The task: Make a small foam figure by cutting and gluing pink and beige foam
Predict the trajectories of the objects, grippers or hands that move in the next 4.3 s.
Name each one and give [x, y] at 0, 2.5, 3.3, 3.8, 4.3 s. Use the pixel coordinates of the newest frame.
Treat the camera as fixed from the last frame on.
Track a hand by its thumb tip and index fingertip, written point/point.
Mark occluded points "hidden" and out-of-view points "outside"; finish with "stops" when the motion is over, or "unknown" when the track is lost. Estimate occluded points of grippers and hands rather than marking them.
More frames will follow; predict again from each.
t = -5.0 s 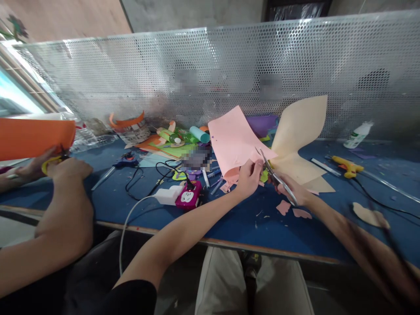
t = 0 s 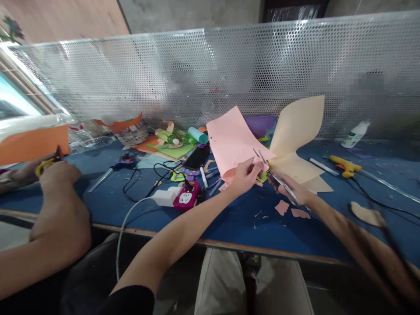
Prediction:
left hand: [263, 162]/[263, 170] [262, 160]/[257, 171] [260, 156]/[258, 162] [263, 158]/[259, 168] [264, 159]/[260, 169]

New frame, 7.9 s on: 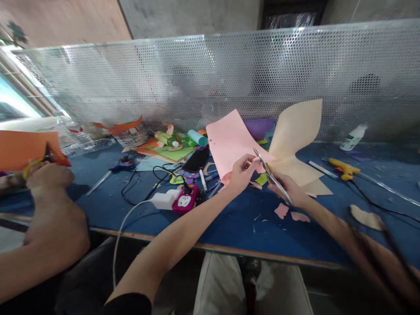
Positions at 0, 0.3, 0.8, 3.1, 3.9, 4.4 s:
right hand: [267, 185]/[272, 187] [266, 184]/[271, 186] [269, 184]/[269, 186] [276, 187]/[268, 188] [277, 188]/[269, 188] [271, 186]/[272, 188]

